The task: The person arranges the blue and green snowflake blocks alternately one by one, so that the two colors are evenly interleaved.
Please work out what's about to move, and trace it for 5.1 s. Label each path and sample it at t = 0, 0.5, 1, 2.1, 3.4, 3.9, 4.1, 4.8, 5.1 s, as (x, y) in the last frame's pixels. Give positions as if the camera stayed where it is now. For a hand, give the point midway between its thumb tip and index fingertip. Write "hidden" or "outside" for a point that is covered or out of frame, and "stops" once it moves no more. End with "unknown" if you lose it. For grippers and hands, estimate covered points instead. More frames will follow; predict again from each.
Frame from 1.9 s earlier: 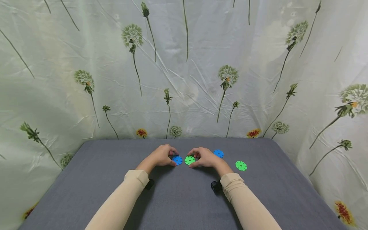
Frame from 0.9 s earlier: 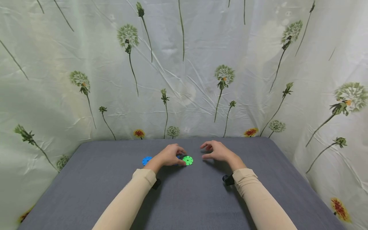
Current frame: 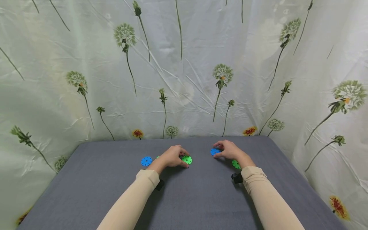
blue snowflake block: (216, 152) (216, 152) (215, 152) (215, 152) (210, 155) (205, 159) (203, 160) (201, 160) (200, 161)
right hand: (212, 152) (214, 153) (214, 153) (214, 154) (208, 158) (203, 161) (201, 162) (198, 162) (198, 163)

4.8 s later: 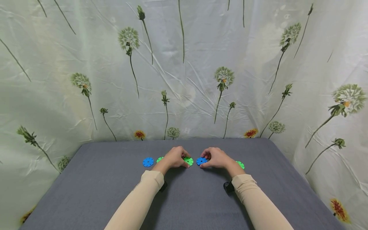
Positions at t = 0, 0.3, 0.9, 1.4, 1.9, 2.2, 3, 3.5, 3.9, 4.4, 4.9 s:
left hand: (189, 163) (189, 163) (189, 163) (189, 163) (189, 163) (189, 163) (199, 162) (202, 163) stops
right hand: (199, 163) (199, 164) (199, 163) (199, 164) (199, 164) (200, 163) (222, 160) (232, 164) (235, 167) stops

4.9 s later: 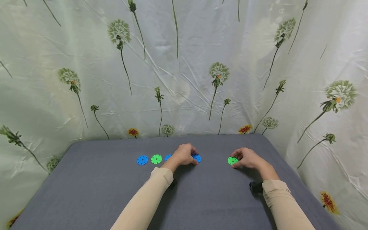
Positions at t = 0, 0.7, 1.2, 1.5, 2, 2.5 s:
green snowflake block: (233, 161) (232, 160) (233, 159) (230, 158) (223, 157) hidden
right hand: (231, 163) (229, 163) (230, 163) (227, 162) (220, 160) unknown

